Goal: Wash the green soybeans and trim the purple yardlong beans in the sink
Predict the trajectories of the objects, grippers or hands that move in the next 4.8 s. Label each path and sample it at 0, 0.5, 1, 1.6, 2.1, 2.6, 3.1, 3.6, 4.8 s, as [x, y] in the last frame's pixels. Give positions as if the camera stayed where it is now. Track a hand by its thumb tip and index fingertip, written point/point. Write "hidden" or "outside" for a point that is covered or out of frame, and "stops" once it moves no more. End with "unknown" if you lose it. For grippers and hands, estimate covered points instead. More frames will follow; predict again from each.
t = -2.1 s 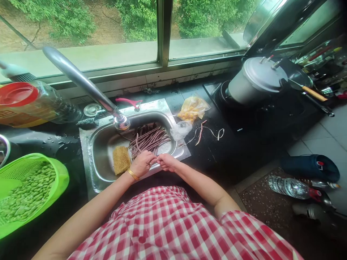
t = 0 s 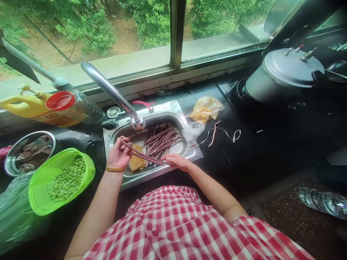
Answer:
bunch of purple yardlong beans: [146, 157] [150, 155] [160, 158] [154, 152] [161, 155] [151, 162] [140, 169] [135, 154] [151, 160]
left hand: [121, 137]/[122, 138] [131, 143]/[133, 141] [163, 158]/[164, 160] [154, 148]/[156, 149] [161, 156]/[161, 158] [169, 168]/[168, 169] [170, 157]/[168, 158] [120, 139]/[122, 142] [160, 161]/[163, 161]
right hand: [166, 159]/[162, 161] [166, 159]/[166, 165] [163, 155]/[165, 162] [156, 147]/[158, 152] [163, 153]/[164, 157] [167, 166]/[172, 168] [166, 157]/[169, 158] [162, 150]/[165, 155] [161, 160]/[166, 163]

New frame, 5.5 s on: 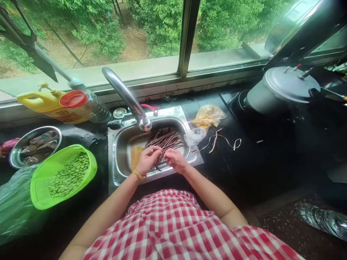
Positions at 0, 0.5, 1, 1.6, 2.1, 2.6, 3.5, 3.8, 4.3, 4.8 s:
bunch of purple yardlong beans: [159, 157] [148, 154] [151, 146] [164, 156] [158, 154] [147, 152] [152, 159] [154, 165] [155, 161] [141, 159]
left hand: [160, 150]/[161, 150] [132, 137]/[133, 136] [138, 141]/[138, 139] [166, 157]/[168, 157] [150, 138]/[151, 139] [154, 137]/[155, 137] [164, 162]/[170, 161] [166, 168]/[170, 168] [154, 145]/[156, 145] [124, 141]/[128, 138]
right hand: [166, 154]/[167, 157] [166, 162]/[163, 167] [165, 157]/[166, 163] [167, 153]/[169, 160] [173, 149]/[173, 154] [206, 145]/[205, 143] [170, 160]/[172, 163] [170, 166]/[173, 172] [172, 152]/[169, 157] [172, 158]/[168, 158]

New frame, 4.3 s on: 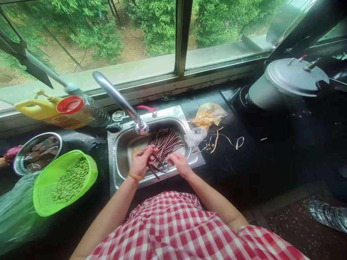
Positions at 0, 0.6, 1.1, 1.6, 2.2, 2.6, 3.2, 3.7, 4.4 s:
bunch of purple yardlong beans: [153, 165] [140, 163] [141, 160] [154, 163] [156, 157] [138, 152] [152, 145] [158, 158] [164, 156]
left hand: [152, 149]/[154, 148] [122, 145]/[126, 142] [121, 145]/[124, 143] [163, 166]/[170, 164] [160, 152]/[160, 153] [148, 129]/[146, 131] [164, 137]/[165, 137] [167, 156]/[167, 156] [166, 157]/[167, 155]
right hand: [171, 155]/[169, 160] [172, 160]/[168, 160] [170, 169]/[171, 172] [169, 165]/[172, 169] [160, 152]/[162, 156] [174, 148]/[172, 149] [171, 141]/[169, 144] [169, 152]/[172, 158] [166, 153]/[169, 157]

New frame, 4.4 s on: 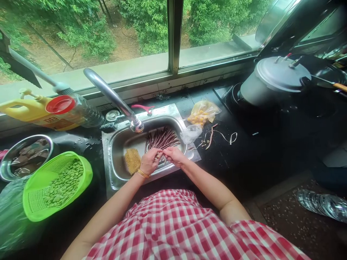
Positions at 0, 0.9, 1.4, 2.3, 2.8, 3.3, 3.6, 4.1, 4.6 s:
bunch of purple yardlong beans: [160, 154] [145, 158] [122, 157] [116, 155] hidden hidden hidden [127, 152] [127, 152]
single purple yardlong bean: hidden hidden hidden hidden hidden hidden [149, 138] [145, 153] [145, 164]
left hand: [162, 154]/[163, 153] [131, 136]/[133, 138] [152, 158]/[156, 153] [117, 137]/[117, 140] unknown
right hand: [161, 150]/[165, 154] [156, 164]/[156, 169] [161, 164]/[163, 166] [175, 150]/[175, 151] [190, 143]/[190, 146] [186, 143]/[186, 146] [177, 145]/[177, 149] [166, 153]/[165, 160] [163, 157]/[163, 164]

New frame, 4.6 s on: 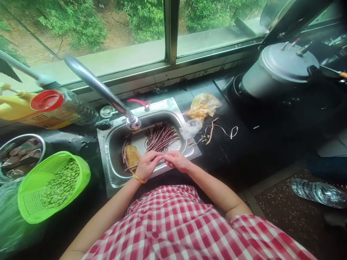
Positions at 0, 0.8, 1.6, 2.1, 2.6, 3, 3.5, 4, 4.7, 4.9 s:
single purple yardlong bean: [144, 162] [146, 151] [161, 163] [147, 158] [126, 156] hidden hidden hidden hidden hidden
single purple yardlong bean: hidden hidden hidden hidden hidden hidden [155, 148] [160, 147] [135, 161] [139, 165]
left hand: [162, 158]/[165, 157] [129, 137]/[132, 138] [165, 164]/[165, 166] [146, 147]/[146, 147] [135, 140]/[134, 139] [157, 143]/[155, 143] [157, 145]/[155, 148] [160, 151]/[160, 142] [164, 165]/[166, 162] [165, 163]/[166, 160]
right hand: [162, 155]/[163, 162] [161, 165]/[160, 170] [165, 164]/[165, 167] [157, 155]/[155, 159] [169, 150]/[170, 154] [169, 144]/[169, 150] [165, 144]/[165, 147] [166, 143]/[165, 144] [166, 164]/[166, 168] [167, 162]/[169, 166]

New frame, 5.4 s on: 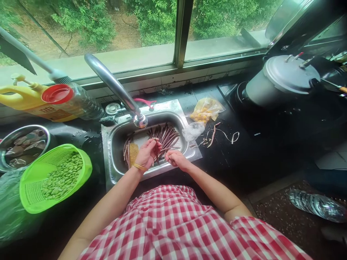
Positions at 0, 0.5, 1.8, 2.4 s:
single purple yardlong bean: [159, 151] [146, 153] [163, 158] [164, 161]
left hand: [156, 141]/[158, 140] [124, 133]/[125, 132] [164, 163]/[165, 162] [164, 161]/[166, 161]
right hand: [170, 158]/[168, 160] [164, 166]/[161, 171] [165, 164]/[166, 168] [167, 161]/[165, 166]

